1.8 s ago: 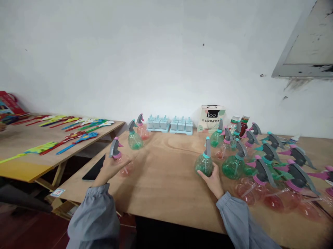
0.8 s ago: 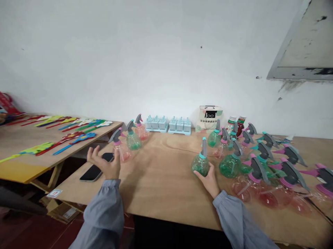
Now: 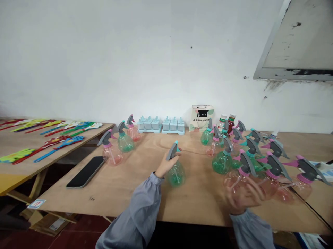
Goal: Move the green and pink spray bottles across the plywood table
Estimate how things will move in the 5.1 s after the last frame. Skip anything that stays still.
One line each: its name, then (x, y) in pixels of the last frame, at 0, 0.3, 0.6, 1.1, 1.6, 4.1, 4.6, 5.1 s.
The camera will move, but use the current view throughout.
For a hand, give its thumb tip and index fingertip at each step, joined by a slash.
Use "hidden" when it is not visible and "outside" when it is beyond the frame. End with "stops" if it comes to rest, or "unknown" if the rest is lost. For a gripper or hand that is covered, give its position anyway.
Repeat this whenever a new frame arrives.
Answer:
green spray bottle: (176, 170) (174, 175) (173, 177) (174, 179) hidden (95, 168) stops
pink spray bottle: (238, 178) (240, 179) (211, 170) (204, 160) (204, 160) (203, 162) (199, 163) (187, 172)
left hand: (180, 158)/(181, 149) (175, 159)/(179, 152) (175, 159)/(183, 153) (177, 161)/(183, 158) unknown

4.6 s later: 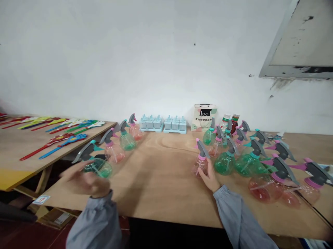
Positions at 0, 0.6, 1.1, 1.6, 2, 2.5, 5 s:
pink spray bottle: (201, 163) (189, 173) (175, 176) (177, 177) (179, 177) (177, 177) (149, 138)
green spray bottle: (225, 160) (225, 160) (222, 160) (214, 161) stops
right hand: (198, 168)/(202, 157) (197, 177)/(202, 162) (216, 158)/(229, 152) (210, 161)/(219, 154) (209, 161)/(219, 154) (209, 161)/(219, 154) (209, 162)/(216, 155)

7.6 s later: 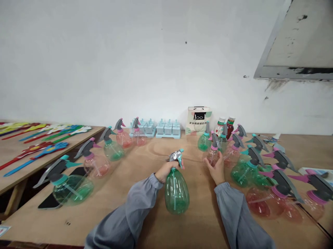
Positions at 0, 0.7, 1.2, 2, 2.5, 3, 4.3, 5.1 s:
green spray bottle: (176, 188) (173, 185) (167, 183) (134, 163) (129, 152) (129, 145) stops
pink spray bottle: (213, 154) (206, 166) (206, 166) (205, 167) (204, 167) (204, 168) (170, 175) (170, 191)
green spray bottle: (204, 140) (204, 140) (204, 140) (204, 140) (204, 140) (204, 140) (206, 141) (211, 165)
left hand: (179, 168)/(183, 166) (176, 165)/(179, 162) (172, 165)/(176, 161) (140, 155)/(130, 147) (134, 153)/(124, 147) (135, 146)/(128, 145) (173, 162)/(169, 152) (175, 169)/(181, 160)
right hand: (205, 159)/(219, 151) (200, 173)/(211, 162) (200, 173)/(211, 161) (199, 174)/(210, 161) (199, 174)/(209, 161) (199, 173)/(209, 161) (200, 140)/(211, 136) (206, 171)/(219, 161)

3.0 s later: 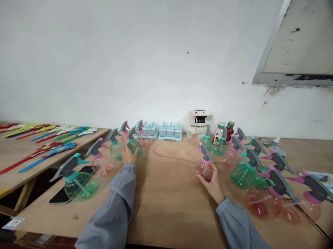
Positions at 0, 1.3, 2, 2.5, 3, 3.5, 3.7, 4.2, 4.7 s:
pink spray bottle: (204, 169) (172, 174) (172, 188) (177, 190) (174, 189) (172, 187) (171, 188) (173, 185) (147, 170)
green spray bottle: (206, 140) (206, 143) (211, 166) (210, 170) stops
left hand: (139, 147)/(132, 146) (174, 162)/(171, 153) (176, 168)/(182, 160) (182, 172)/(192, 163) (180, 171)/(187, 169) (178, 169)/(185, 166) (178, 169)/(186, 166) (177, 168)/(184, 164) (152, 156)/(153, 152)
right hand: (199, 174)/(210, 163) (201, 142)/(212, 138) (207, 173)/(219, 163) (206, 176)/(216, 165) stops

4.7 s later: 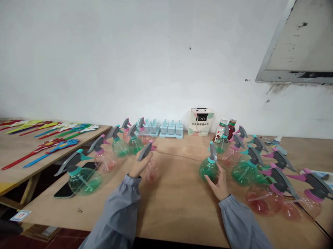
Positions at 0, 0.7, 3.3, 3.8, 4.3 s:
pink spray bottle: (149, 167) (134, 169) (123, 157) stops
green spray bottle: (210, 167) (209, 168) (204, 170) (189, 178) (176, 183)
left hand: (154, 153)/(154, 149) (134, 160)/(127, 159) (140, 163)/(127, 158) (196, 170)/(190, 154) (178, 162)/(180, 156)
right hand: (206, 175)/(216, 163) (206, 175)/(216, 163) (203, 177)/(210, 165) (199, 190)/(203, 175) (259, 197)/(282, 191)

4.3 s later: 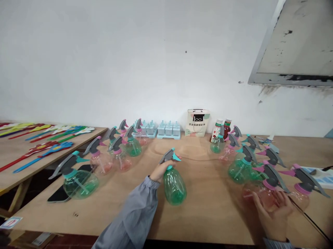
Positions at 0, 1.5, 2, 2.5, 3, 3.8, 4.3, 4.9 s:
green spray bottle: (174, 183) (173, 185) (174, 184) (130, 179) (111, 179) (106, 179) stops
pink spray bottle: (261, 192) (209, 168) (209, 167) (209, 168) (208, 168) (209, 169) (195, 173) (176, 184)
left hand: (176, 162)/(178, 156) (176, 164)/(182, 158) (177, 164)/(181, 161) (139, 159)/(137, 160) (120, 172)/(112, 171) (113, 173)/(87, 174) (190, 176)/(177, 156) (178, 159)/(181, 154)
right hand: (254, 193)/(275, 186) (205, 172)/(213, 161) (204, 172)/(213, 161) (205, 172)/(213, 161) (205, 172)/(214, 161) (204, 172)/(215, 161) (195, 184)/(198, 167) (235, 164)/(255, 162)

